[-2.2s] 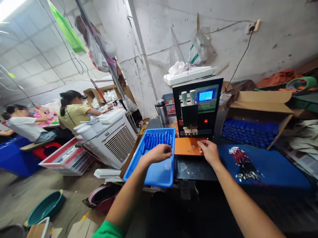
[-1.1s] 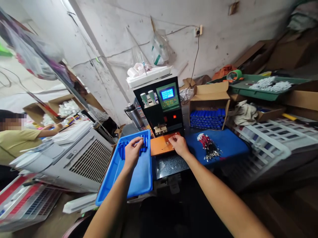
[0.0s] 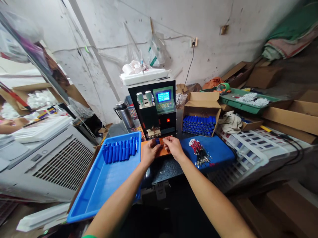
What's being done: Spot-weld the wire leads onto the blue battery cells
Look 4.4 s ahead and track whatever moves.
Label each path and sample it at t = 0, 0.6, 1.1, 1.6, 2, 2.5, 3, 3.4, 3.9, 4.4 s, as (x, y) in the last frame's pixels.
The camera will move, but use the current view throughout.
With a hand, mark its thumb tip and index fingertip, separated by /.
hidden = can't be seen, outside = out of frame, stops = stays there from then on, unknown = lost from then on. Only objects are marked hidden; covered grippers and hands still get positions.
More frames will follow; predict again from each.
left hand: (162, 144)/(161, 142) (161, 144)/(160, 139) (161, 144)/(161, 140) (161, 143)/(161, 139) (161, 144)/(160, 139) (161, 143)/(161, 141) (161, 144)/(160, 141) (154, 146)/(155, 148) (159, 147)/(159, 150) (160, 148)/(160, 152)
right hand: (163, 138)/(164, 140) (160, 136)/(159, 138) (158, 136)/(158, 139) (158, 136)/(157, 139) (158, 137)/(158, 139) (160, 140)/(161, 143) (160, 141)/(164, 146) (163, 138)/(166, 144) (159, 146)/(161, 147) (160, 146)/(161, 147)

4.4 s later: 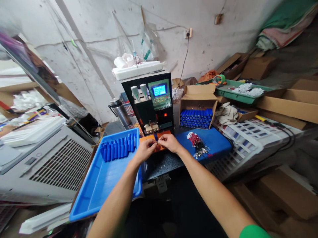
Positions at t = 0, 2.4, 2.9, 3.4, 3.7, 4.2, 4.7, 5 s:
blue battery cell: (156, 137) (154, 137) (154, 137) (154, 137) (154, 138) (163, 137) (206, 110) (203, 108)
red and black wire lead: (158, 142) hidden (157, 134) (157, 134) (158, 136) hidden hidden hidden
left hand: (158, 144)/(158, 147) (158, 139)/(158, 136) (158, 139)/(158, 137) (158, 140)/(158, 137) (158, 140)/(158, 139) (161, 140)/(159, 137) (162, 140)/(162, 140) (162, 140)/(162, 141)

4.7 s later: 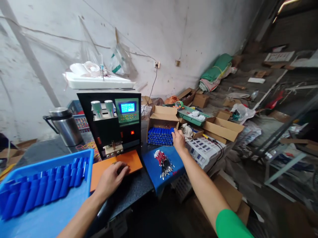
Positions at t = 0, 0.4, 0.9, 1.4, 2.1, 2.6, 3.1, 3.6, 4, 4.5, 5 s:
red and black wire lead: hidden hidden hidden hidden (172, 142) (137, 158) (130, 163) stops
right hand: (173, 133)/(173, 128) (171, 133)/(169, 131) (166, 143)/(166, 142) (163, 153)/(167, 155) (170, 136)/(171, 140) (137, 152)/(139, 155) (130, 155)/(131, 160) stops

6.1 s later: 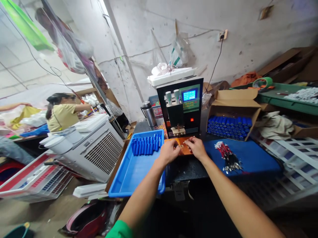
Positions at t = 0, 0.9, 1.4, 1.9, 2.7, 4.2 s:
left hand: (178, 147)/(178, 149) (152, 150)/(140, 146) (149, 150)/(139, 146) unknown

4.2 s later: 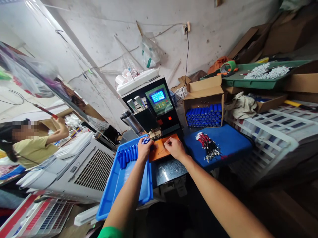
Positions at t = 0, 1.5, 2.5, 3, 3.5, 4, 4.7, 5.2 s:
blue battery cell: hidden hidden (158, 153) (157, 150) (158, 145) stops
red and black wire lead: (165, 145) (165, 145) (166, 143) (168, 142) (167, 142) (163, 140) stops
left hand: (153, 140)/(148, 138) (152, 148)/(149, 149) (160, 154)/(159, 152) (160, 151)/(161, 147) (164, 146)/(164, 146) (163, 144)/(164, 141) stops
right hand: (165, 143)/(166, 145) (166, 144)/(167, 146) (166, 141)/(167, 143) (167, 139)/(169, 141) (166, 140)/(169, 141) (162, 138)/(163, 140) stops

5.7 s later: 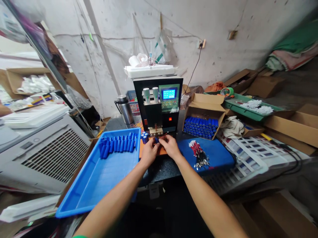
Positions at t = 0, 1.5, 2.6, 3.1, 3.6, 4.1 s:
red and black wire lead: (160, 138) (161, 145) (168, 143) (166, 141) (161, 137) (161, 137)
left hand: (160, 143)/(160, 138) (161, 147)/(160, 151) (159, 151)/(163, 142) (161, 143)/(160, 145) (159, 142)/(160, 139) (159, 143)/(160, 138)
right hand: (160, 139)/(161, 141) (161, 144)/(163, 146) (166, 138)/(168, 141) (165, 138)/(166, 141) (160, 135)/(162, 139) (158, 136)/(158, 138)

